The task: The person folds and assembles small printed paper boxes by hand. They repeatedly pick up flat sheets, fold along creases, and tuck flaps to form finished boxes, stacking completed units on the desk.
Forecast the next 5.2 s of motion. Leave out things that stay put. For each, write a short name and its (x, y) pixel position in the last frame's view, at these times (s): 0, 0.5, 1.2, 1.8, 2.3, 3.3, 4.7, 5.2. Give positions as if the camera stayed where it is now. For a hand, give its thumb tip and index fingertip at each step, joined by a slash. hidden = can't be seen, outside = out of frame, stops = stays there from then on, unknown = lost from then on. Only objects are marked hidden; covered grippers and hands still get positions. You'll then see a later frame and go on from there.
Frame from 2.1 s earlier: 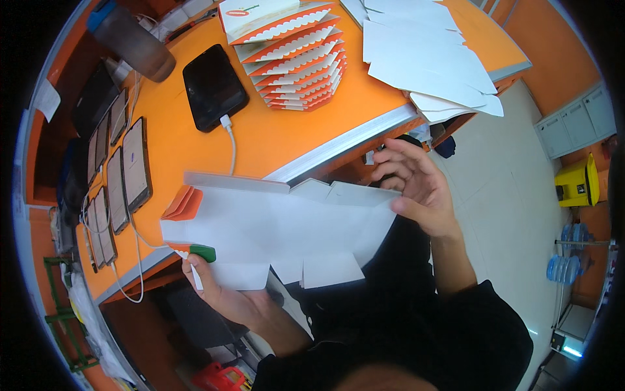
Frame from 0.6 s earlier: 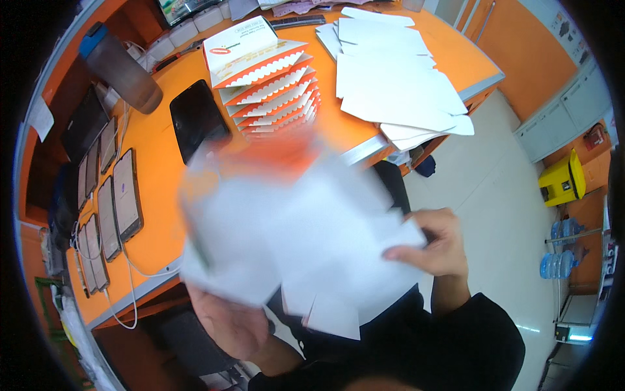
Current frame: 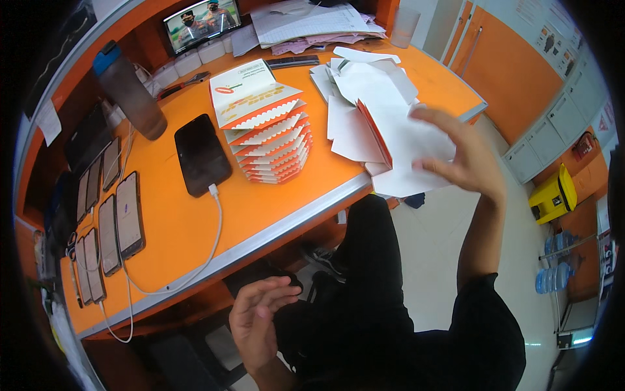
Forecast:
bunch of creased paper box blanks: (386, 127) (384, 113) stops
printed folding paper box: hidden (388, 115) (438, 54) (305, 194) (361, 233) (350, 276) (358, 286) (275, 310)
left hand: (261, 304)/(271, 281) (275, 295)/(290, 279) (277, 297)/(284, 277) (291, 288)/(272, 258) (292, 286)/(284, 266) (306, 300)/(298, 303) (309, 299)/(293, 287) (254, 304)/(241, 286)
right hand: (417, 161)/(420, 111) (418, 146)/(415, 144) (454, 154)/(471, 154) (324, 334)/(319, 316) (323, 283)/(319, 256) (320, 287)/(316, 268) (322, 307)/(319, 290) (329, 270)/(328, 250)

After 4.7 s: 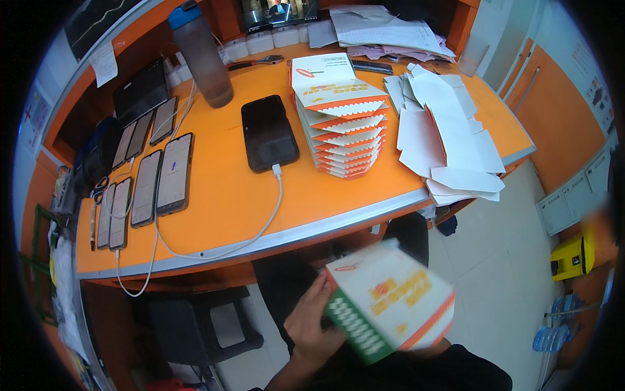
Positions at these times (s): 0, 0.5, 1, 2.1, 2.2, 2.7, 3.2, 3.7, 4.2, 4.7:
printed folding paper box: (389, 293) (304, 300) (290, 274) (296, 296) (295, 297) (297, 294) (298, 281) (313, 281) (332, 315) (329, 308)
left hand: (339, 296)/(328, 281) (282, 289)/(272, 270) (317, 287)/(306, 270) (323, 294)/(307, 276) (322, 294)/(307, 275) (321, 298)/(309, 273) (310, 302)/(309, 272) (283, 285)/(300, 280) (323, 307)/(329, 281) (323, 290)/(332, 271)
right hand: (347, 307)/(350, 290) (366, 272)/(373, 253) (345, 278)/(339, 268) (343, 292)/(338, 286) (343, 293)/(339, 285) (342, 295)/(339, 288) (336, 301)/(329, 288) (363, 288)/(357, 279) (361, 283)/(353, 287) (356, 277)/(351, 264)

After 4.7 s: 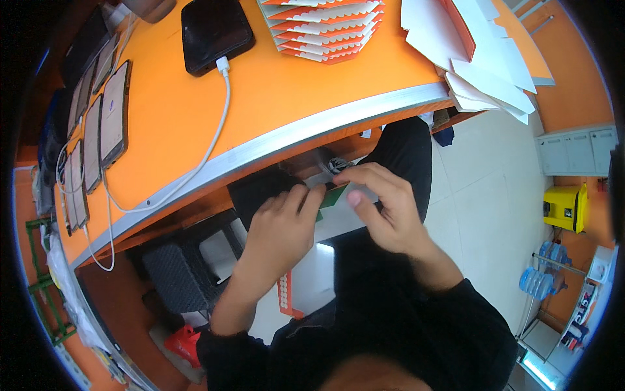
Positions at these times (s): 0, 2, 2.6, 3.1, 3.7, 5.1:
printed folding paper box: (317, 239) (341, 231) (339, 210) (342, 221) (345, 219) (316, 231)
left hand: (309, 214)/(318, 190) (308, 209)/(301, 197) (313, 213)/(305, 204) (320, 215)/(314, 205) (322, 213)/(316, 207) (258, 209)/(247, 214)
right hand: (349, 199)/(342, 181) (319, 220)/(318, 201) (323, 211)/(321, 195) (328, 221)/(325, 196) (331, 217)/(329, 201) (511, 381)/outside

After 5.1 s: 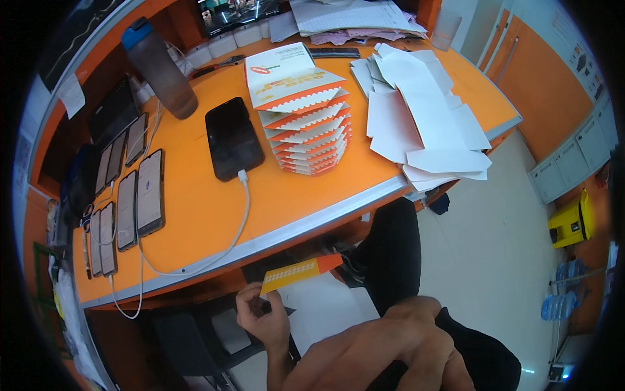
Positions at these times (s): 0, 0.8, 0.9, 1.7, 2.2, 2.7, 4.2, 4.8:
left hand: (268, 286)/(259, 291) (268, 288)/(260, 292) (269, 287)/(261, 292) (269, 288)/(260, 291) (268, 288)/(260, 291) (269, 286)/(260, 290) (262, 287)/(251, 289) (304, 296)/(280, 283)
right hand: (483, 382)/outside (484, 381)/outside (488, 378)/outside outside (475, 381)/(466, 384) outside (352, 296)/(363, 281) (333, 275)/(330, 266)

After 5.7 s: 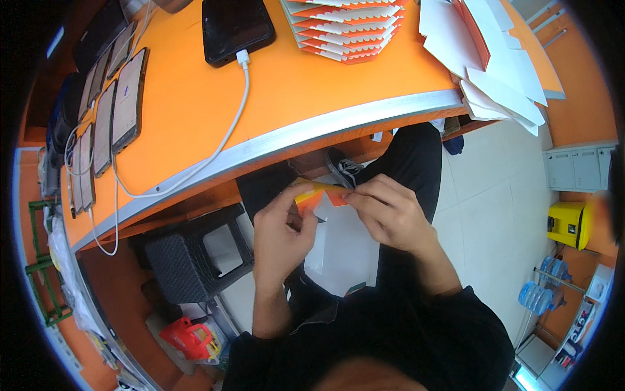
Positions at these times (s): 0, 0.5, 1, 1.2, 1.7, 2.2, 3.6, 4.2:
printed folding paper box: (337, 233) (327, 223) (327, 236) (330, 237) (319, 217) (318, 221) stops
left hand: (312, 207)/(311, 186) (314, 203)/(311, 181) (326, 214)/(316, 186) (328, 214)/(318, 186) (303, 204)/(278, 195) (314, 205)/(303, 190) (305, 203)/(301, 190) (317, 214)/(308, 198)
right hand: (358, 206)/(352, 198) (340, 208)/(342, 195) (337, 210)/(334, 200) (339, 208)/(336, 199) (331, 191)/(332, 179) (325, 195)/(318, 179) (320, 202)/(317, 190) (327, 213)/(325, 205)

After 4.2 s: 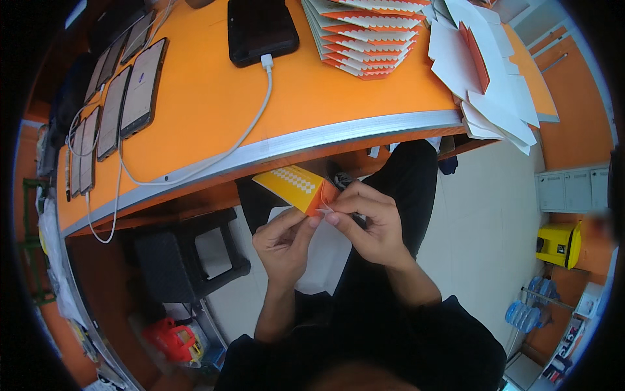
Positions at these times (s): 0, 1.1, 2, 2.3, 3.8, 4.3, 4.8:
printed folding paper box: (314, 225) (317, 211) (323, 215) (336, 239) (357, 217) (358, 216) (349, 219)
left hand: (316, 219)/(309, 203) (304, 211)/(301, 200) (305, 232)/(304, 241) (328, 208)/(335, 190) (324, 219)/(320, 213) (337, 223)/(331, 208) (332, 226)/(315, 193)
right hand: (327, 218)/(325, 210) (319, 233)/(321, 212) (367, 217)/(363, 197) (373, 193)/(371, 175) (333, 220)/(333, 207) (338, 218)/(336, 204) (334, 224)/(327, 207)

